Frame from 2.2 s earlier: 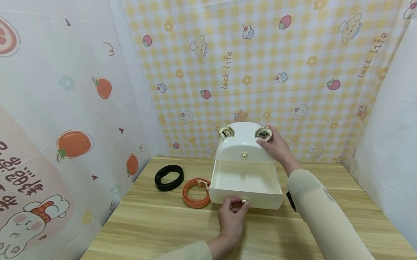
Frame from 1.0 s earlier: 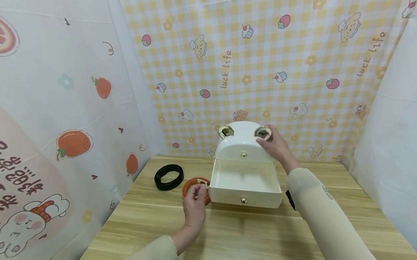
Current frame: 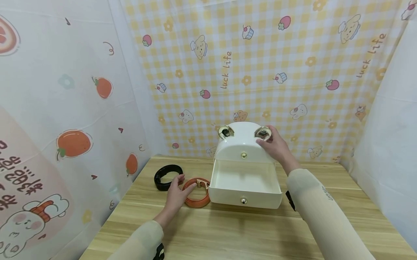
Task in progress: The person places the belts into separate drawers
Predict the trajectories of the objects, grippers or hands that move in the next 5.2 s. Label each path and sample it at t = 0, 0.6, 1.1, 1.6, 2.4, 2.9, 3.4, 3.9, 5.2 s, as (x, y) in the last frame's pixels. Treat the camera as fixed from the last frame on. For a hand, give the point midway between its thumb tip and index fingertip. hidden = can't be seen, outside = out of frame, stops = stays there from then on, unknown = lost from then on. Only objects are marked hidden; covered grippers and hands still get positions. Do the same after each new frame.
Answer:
orange coiled belt: (197, 192) (197, 192) (197, 192) (196, 193) (196, 192) (195, 192) (194, 191) (191, 186) (185, 162)
left hand: (187, 179) (186, 187) (186, 192) (188, 195) (192, 195) (191, 194) (187, 193) (183, 189) (176, 167)

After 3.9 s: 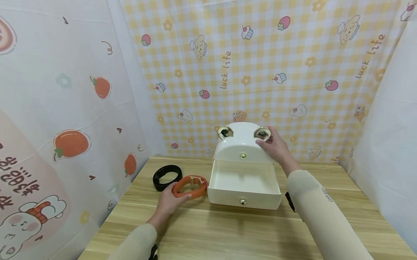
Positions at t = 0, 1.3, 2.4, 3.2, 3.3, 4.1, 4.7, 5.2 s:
orange coiled belt: (190, 187) (184, 163) (217, 164) (236, 170) (237, 170) (243, 174) (247, 175) (250, 178)
left hand: (182, 190) (175, 167) (208, 165) (228, 171) (229, 171) (235, 173) (239, 174) (245, 178)

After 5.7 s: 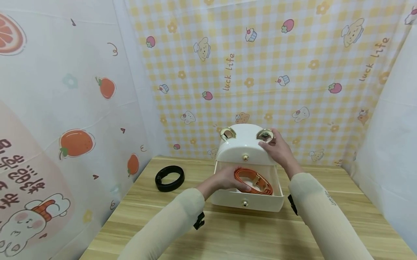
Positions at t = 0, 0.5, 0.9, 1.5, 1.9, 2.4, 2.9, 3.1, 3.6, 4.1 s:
left hand: (247, 184) (242, 177) (241, 172) (239, 170) (241, 178) (242, 191) (244, 205) (244, 209) (245, 210) (245, 206)

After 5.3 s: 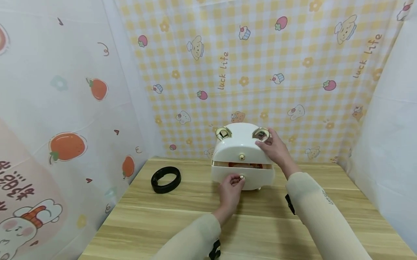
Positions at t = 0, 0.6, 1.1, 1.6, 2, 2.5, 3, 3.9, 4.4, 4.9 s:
left hand: (242, 179) (241, 173) (238, 174) (237, 183) (238, 187) (240, 188) (240, 187) (240, 187) (241, 196) (241, 204)

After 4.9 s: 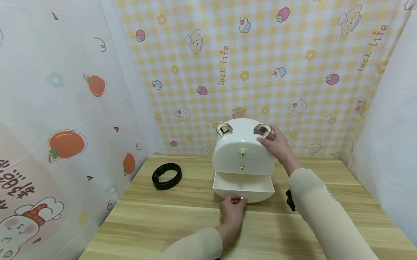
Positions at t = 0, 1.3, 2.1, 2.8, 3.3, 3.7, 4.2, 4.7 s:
white curved-base drawer with gold knob: (243, 188) (244, 199) stops
left hand: (242, 201) (243, 219) (242, 223) (235, 211) (223, 191) (204, 174) (177, 163) (161, 161)

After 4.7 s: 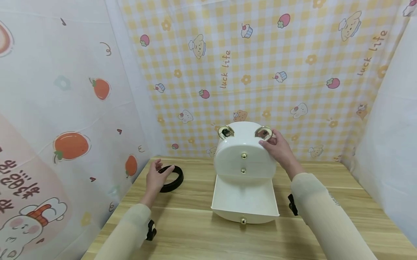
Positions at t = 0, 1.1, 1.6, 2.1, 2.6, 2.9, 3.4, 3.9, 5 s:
black coiled belt: (169, 178) (169, 178) (169, 178) (168, 178) (169, 177) (169, 177) (169, 176) (168, 175) (176, 171)
left hand: (163, 163) (154, 174) (156, 179) (158, 181) (161, 182) (161, 182) (160, 180) (158, 178) (164, 175)

